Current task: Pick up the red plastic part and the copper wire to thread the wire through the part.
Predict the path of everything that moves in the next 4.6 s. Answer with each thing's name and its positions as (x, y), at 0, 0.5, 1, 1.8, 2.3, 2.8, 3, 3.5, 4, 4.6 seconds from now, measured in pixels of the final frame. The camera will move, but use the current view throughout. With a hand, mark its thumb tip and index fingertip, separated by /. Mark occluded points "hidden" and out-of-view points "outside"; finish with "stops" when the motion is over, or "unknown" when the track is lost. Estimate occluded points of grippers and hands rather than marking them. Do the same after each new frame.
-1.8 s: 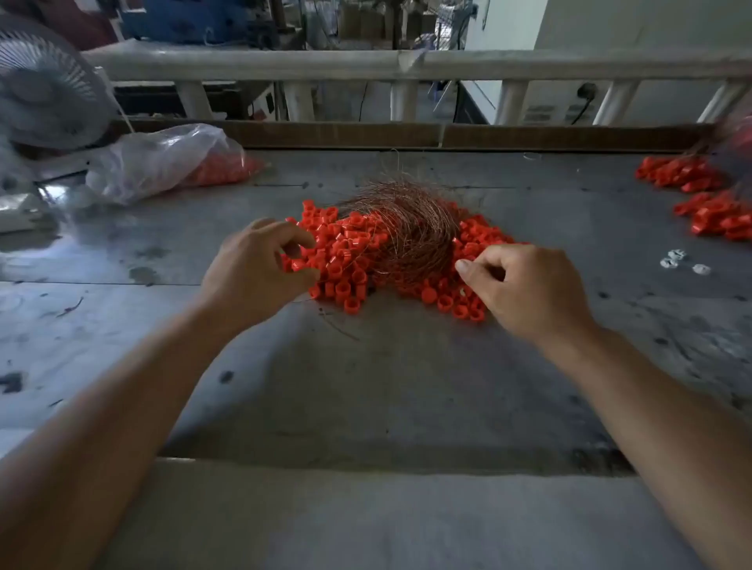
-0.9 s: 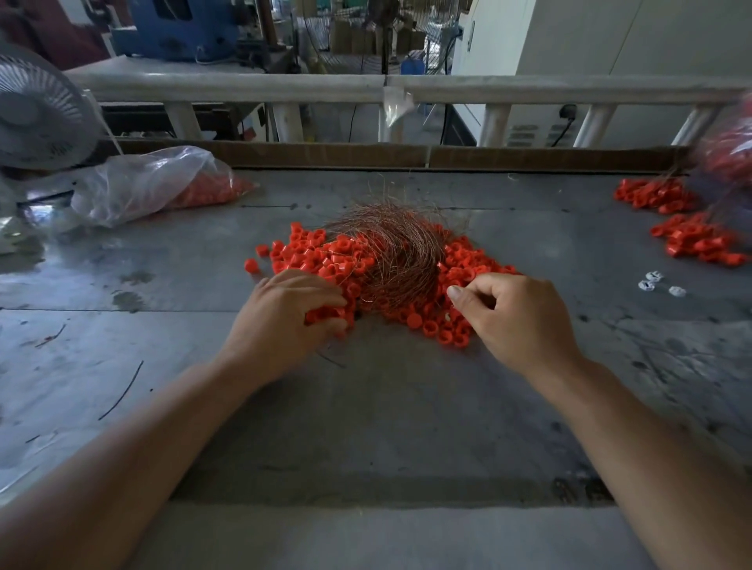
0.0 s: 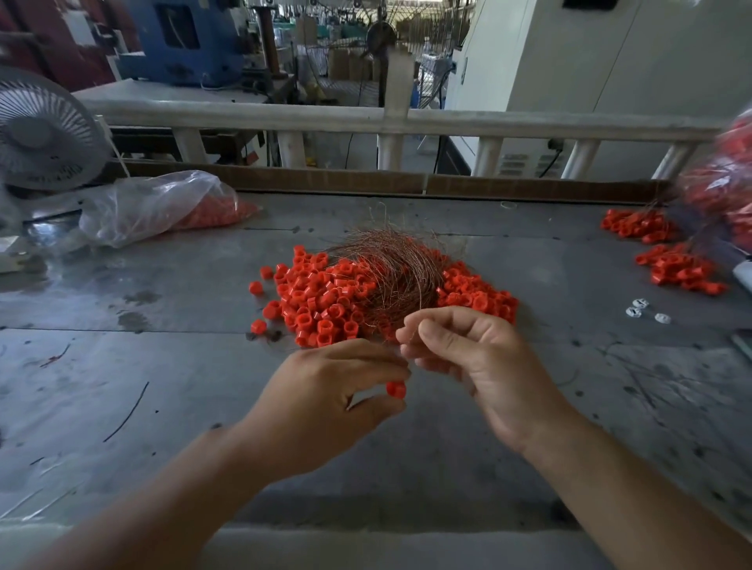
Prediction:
red plastic cap: (396, 389) (407, 407) (387, 354) (384, 352) (388, 351) (392, 348) (392, 349) (392, 351) (402, 360) (396, 352)
thin copper wire: (405, 347) (414, 339) (489, 291) (408, 350) (409, 352) (412, 352) (413, 351) (415, 359) (428, 355) (509, 469)
left hand: (410, 406)/(412, 381) (413, 434)/(424, 408) (384, 377)/(405, 345) (393, 384)/(413, 335) (391, 379)/(409, 338) (386, 365)/(410, 327) (382, 368)/(409, 329) (385, 371)/(409, 340) (395, 383)/(416, 355) (388, 375)/(412, 342)
right hand: (420, 333)/(400, 332) (428, 329)/(418, 318) (495, 289)/(485, 283) (400, 348)/(404, 354) (402, 352)/(403, 357) (410, 353)/(410, 358) (408, 354)/(407, 358) (409, 382)/(425, 344) (437, 357)/(430, 344) (408, 365)/(415, 370)

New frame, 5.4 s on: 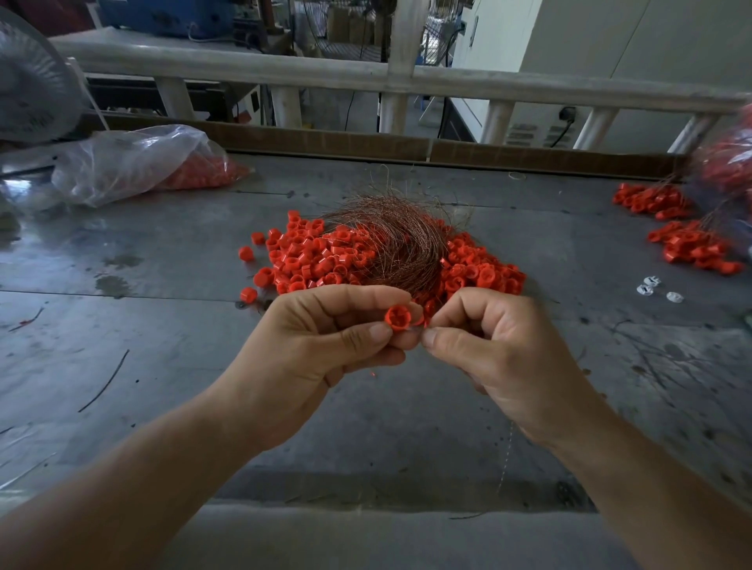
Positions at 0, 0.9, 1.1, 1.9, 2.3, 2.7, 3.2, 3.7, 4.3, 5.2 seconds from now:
red plastic cap: (398, 317) (399, 326) (398, 329) (391, 329) (388, 327) (389, 327) (388, 331) (388, 338) (393, 342) (410, 352)
red plastic insert: hidden hidden hidden (417, 318) (416, 314) (414, 316) (405, 327) (399, 336) (402, 342) hidden
thin copper wire: (509, 447) (442, 408) (428, 400) (422, 390) (411, 390) (407, 392) (400, 390) (384, 399) hidden hidden
left hand: (387, 339)/(416, 303) (388, 354)/(413, 322) (395, 354)/(415, 326) (387, 351)/(411, 324) (384, 350)/(409, 325) (385, 350)/(409, 325) (386, 353)/(411, 325) (392, 357)/(418, 321) (398, 366)/(427, 327) (435, 382)/(420, 293)
right hand: (413, 330)/(432, 346) (460, 314)/(454, 306) (436, 334)/(433, 329) (427, 325)/(408, 304) (418, 341)/(411, 311) (419, 337)/(406, 309) (403, 344)/(393, 316) (392, 354)/(386, 321) (388, 357)/(388, 322) (384, 371)/(384, 365)

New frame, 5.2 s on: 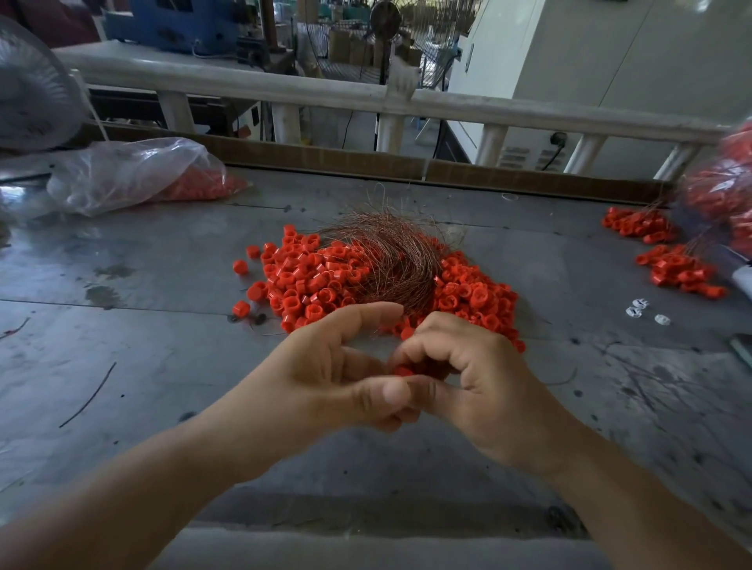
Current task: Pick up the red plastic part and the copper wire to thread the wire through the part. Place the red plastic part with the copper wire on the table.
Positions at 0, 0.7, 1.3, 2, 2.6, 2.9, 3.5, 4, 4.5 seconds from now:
red plastic cap: (403, 373) (374, 337) (316, 502) stops
red plastic cap: hidden hidden hidden (314, 325) (365, 331) (398, 372) (354, 327) (307, 325) (315, 329)
thin copper wire: hidden hidden hidden hidden hidden hidden hidden (326, 435) (350, 405)
left hand: (428, 403)/(414, 312) (405, 374)/(408, 303) (323, 364)/(302, 372) (324, 340)/(327, 325) (377, 345)/(380, 318) (414, 385)/(426, 347) (375, 354)/(373, 311) (328, 346)/(319, 334) (336, 346)/(328, 335)
right hand: (377, 390)/(376, 384) (384, 416)/(364, 361) (358, 431)/(351, 427) (385, 380)/(398, 383) (399, 339)/(390, 287) (398, 326)/(384, 324) (396, 348)/(388, 340) (370, 425)/(381, 411) (373, 406)/(389, 416)

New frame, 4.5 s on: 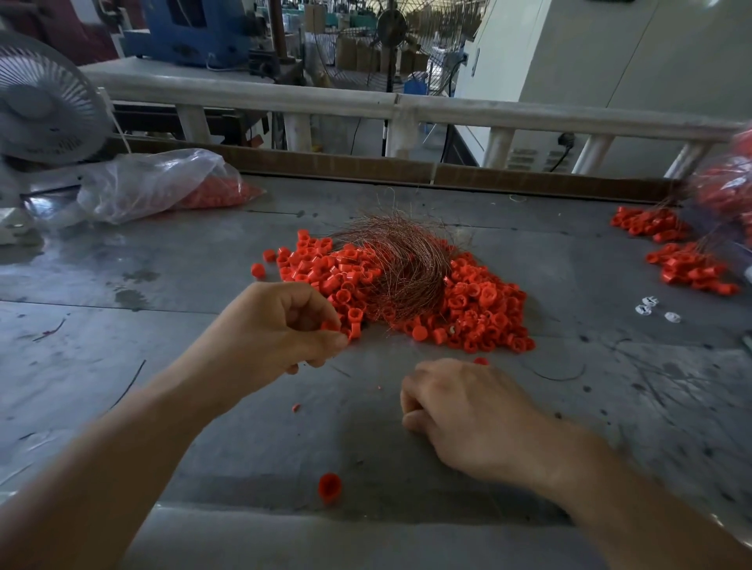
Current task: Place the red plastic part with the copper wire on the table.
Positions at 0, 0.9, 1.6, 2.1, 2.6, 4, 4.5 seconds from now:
red plastic cap: (330, 327) (378, 359) (377, 342) (387, 336) (397, 338) (406, 338) (399, 339)
thin copper wire: (364, 399) (402, 349) (411, 333) (411, 336) (412, 334) (420, 353) hidden
left hand: (350, 343)/(342, 333) (387, 390)/(407, 349) (375, 359)/(419, 326) (391, 348)/(413, 327) (395, 368)/(419, 329) (407, 358)/(421, 327) (386, 362)/(414, 331)
right hand: (386, 400)/(401, 410) (404, 353)/(396, 349) (422, 321)/(417, 330) (420, 324)/(415, 334) (407, 334)/(405, 344) (398, 375)/(422, 344) (464, 325)/(460, 323)

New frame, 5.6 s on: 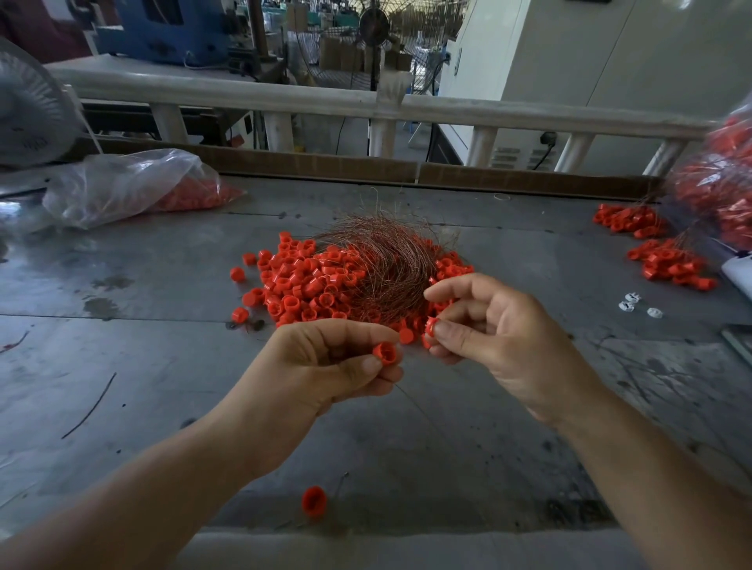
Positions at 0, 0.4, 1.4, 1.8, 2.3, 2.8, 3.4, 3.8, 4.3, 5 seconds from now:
red plastic cap: (385, 354) (386, 355) (383, 359) (386, 363) (389, 362) (394, 372) (400, 389) (397, 392) (352, 341) (321, 449)
red plastic insert: (431, 328) (423, 331) (393, 359) (394, 363) (394, 362) (401, 371) hidden hidden hidden hidden
thin copper wire: (405, 400) (416, 407) (406, 412) (406, 417) (407, 419) hidden hidden hidden (391, 360) (418, 460)
left hand: (379, 373)/(408, 343) (379, 376)/(409, 344) (382, 374)/(403, 356) (389, 381)/(416, 354) (387, 386)/(413, 360) (389, 393)/(417, 372) (430, 429)/(411, 311) (431, 416)/(420, 325) (358, 339)/(369, 338) (313, 342)/(310, 329)
right hand: (425, 327)/(418, 306) (417, 331)/(411, 323) (385, 377)/(380, 349) (383, 383)/(377, 352) (381, 381)/(381, 347) (384, 389)/(384, 361) (380, 400)/(381, 396) (370, 408)/(378, 401) (394, 360)/(389, 376) (372, 431)/(371, 431)

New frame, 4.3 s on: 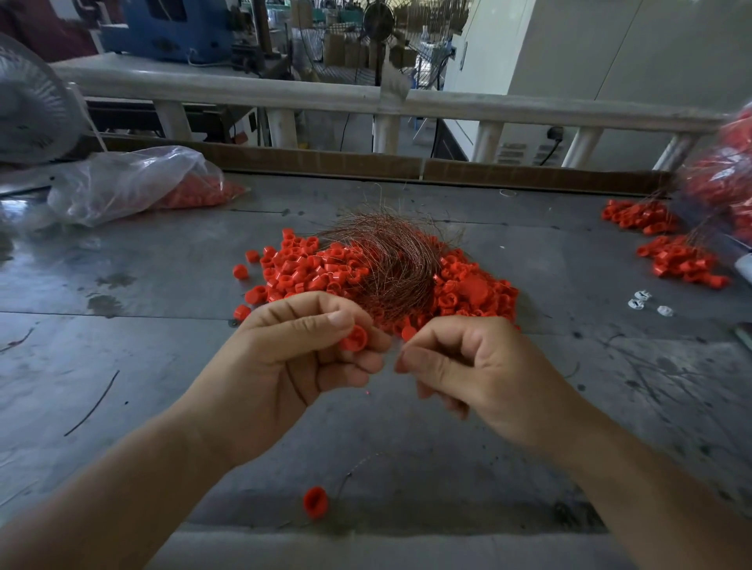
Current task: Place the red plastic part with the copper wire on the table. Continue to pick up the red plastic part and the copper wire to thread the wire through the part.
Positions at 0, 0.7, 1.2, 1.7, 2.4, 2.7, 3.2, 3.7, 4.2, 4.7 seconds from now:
red plastic cap: (354, 338) (322, 448) stops
thin copper wire: (394, 358) (425, 436) stops
red plastic cap: hidden hidden (304, 328) (324, 318) (359, 302) (375, 331) (350, 311) (373, 336) (381, 343) (386, 340)
thin copper wire: hidden hidden hidden hidden hidden (393, 332) (414, 300) (407, 327) (402, 341) (404, 341)
left hand: (359, 337)/(371, 335) (315, 339)/(312, 326) (317, 336)/(312, 323) (329, 279)/(324, 265) (353, 320)/(355, 293) (377, 359)/(380, 324) (356, 343)/(360, 308) (382, 370)/(388, 337) (388, 383)/(404, 334) (382, 375)/(411, 315)
right hand: (396, 358)/(392, 374) (375, 430)/(374, 430) (364, 422)/(376, 420) (373, 399)/(382, 400) (388, 378)/(392, 380) (396, 340)/(380, 282) (440, 293)/(439, 288) (416, 328)/(406, 322) (409, 337)/(410, 339) (404, 342)/(408, 346)

